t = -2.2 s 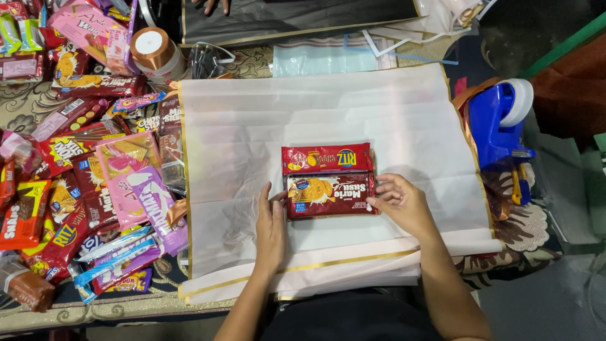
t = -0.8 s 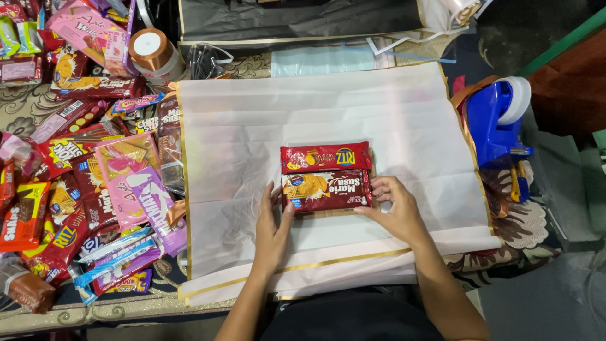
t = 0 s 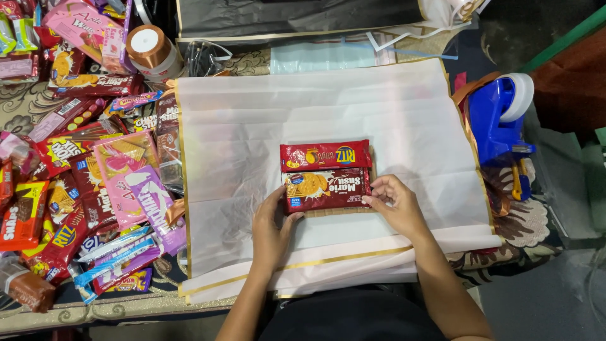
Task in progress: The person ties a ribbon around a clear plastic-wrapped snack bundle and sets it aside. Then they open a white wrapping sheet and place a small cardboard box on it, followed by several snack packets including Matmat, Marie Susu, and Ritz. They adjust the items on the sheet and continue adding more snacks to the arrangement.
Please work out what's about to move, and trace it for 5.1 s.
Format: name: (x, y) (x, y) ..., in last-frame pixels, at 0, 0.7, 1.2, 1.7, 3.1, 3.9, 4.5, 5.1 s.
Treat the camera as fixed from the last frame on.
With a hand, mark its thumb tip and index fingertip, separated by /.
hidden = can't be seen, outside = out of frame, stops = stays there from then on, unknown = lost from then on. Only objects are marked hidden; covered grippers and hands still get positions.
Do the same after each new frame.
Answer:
blue and white wafer roll stick: (116, 261) (116, 261) (116, 261) (116, 261) (116, 261) (109, 252) (319, 215) (321, 221)
left hand: (301, 214)/(284, 188) (303, 214)/(281, 187) (302, 214)/(281, 188) (303, 213)/(282, 188) (201, 221)/(179, 207) (121, 257)/(110, 248) (285, 214)/(279, 206) (293, 228)/(283, 217)
right hand: (367, 199)/(374, 185) (358, 212)/(372, 170) (360, 210)/(365, 161) (353, 178)/(363, 136) (309, 168)/(304, 146) (316, 171)/(313, 148) (331, 218)/(325, 209) (335, 225)/(332, 217)

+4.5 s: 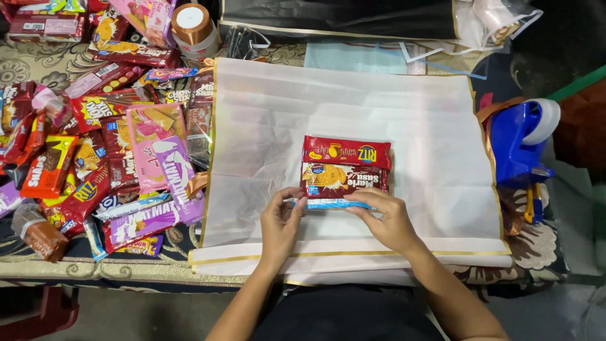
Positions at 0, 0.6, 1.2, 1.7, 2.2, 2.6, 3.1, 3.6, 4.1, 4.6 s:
left hand: (304, 199)/(299, 191) (307, 216)/(298, 203) (309, 217)/(301, 206) (308, 210)/(302, 205) (308, 210)/(301, 202) (306, 208)/(302, 203) (304, 212)/(304, 205) (305, 209)/(302, 203) (310, 211)/(299, 201) (313, 211)/(301, 195)
right hand: (349, 208)/(345, 199) (350, 218)/(347, 209) (355, 211)/(360, 210) (351, 213)/(357, 208) stops

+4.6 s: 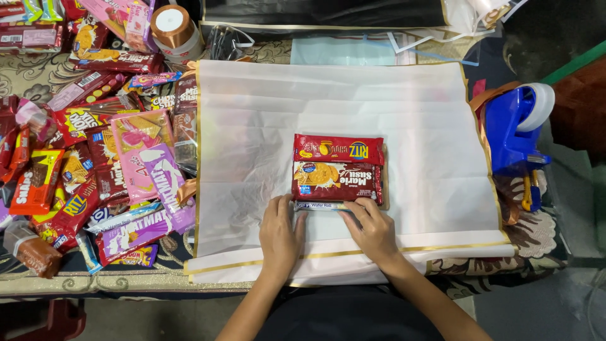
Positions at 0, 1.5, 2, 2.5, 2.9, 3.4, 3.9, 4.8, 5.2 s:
blue and white wafer roll stick: (123, 218) (123, 218) (123, 218) (123, 218) (123, 218) (123, 218) (123, 218) (118, 220) (114, 228)
right hand: (342, 212)/(345, 206) (340, 216)/(345, 208) (341, 217)/(347, 208) (342, 216)/(347, 208) (346, 216)/(349, 209) (333, 206)/(336, 196) (229, 212)/(225, 206) (166, 226)/(135, 224) (151, 245)/(129, 222)

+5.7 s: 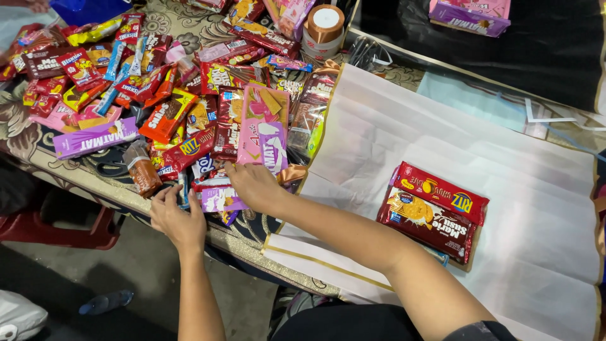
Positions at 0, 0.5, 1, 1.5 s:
blue and white wafer roll stick: (218, 174) (234, 170) (231, 176) (231, 176)
left hand: (190, 192)/(181, 188) (172, 154)/(168, 153) (161, 118)/(139, 117) (175, 119)/(154, 116)
right hand: (241, 179)/(231, 168) (245, 193)/(224, 167) (275, 255)/(262, 231) (390, 241)/(385, 223)

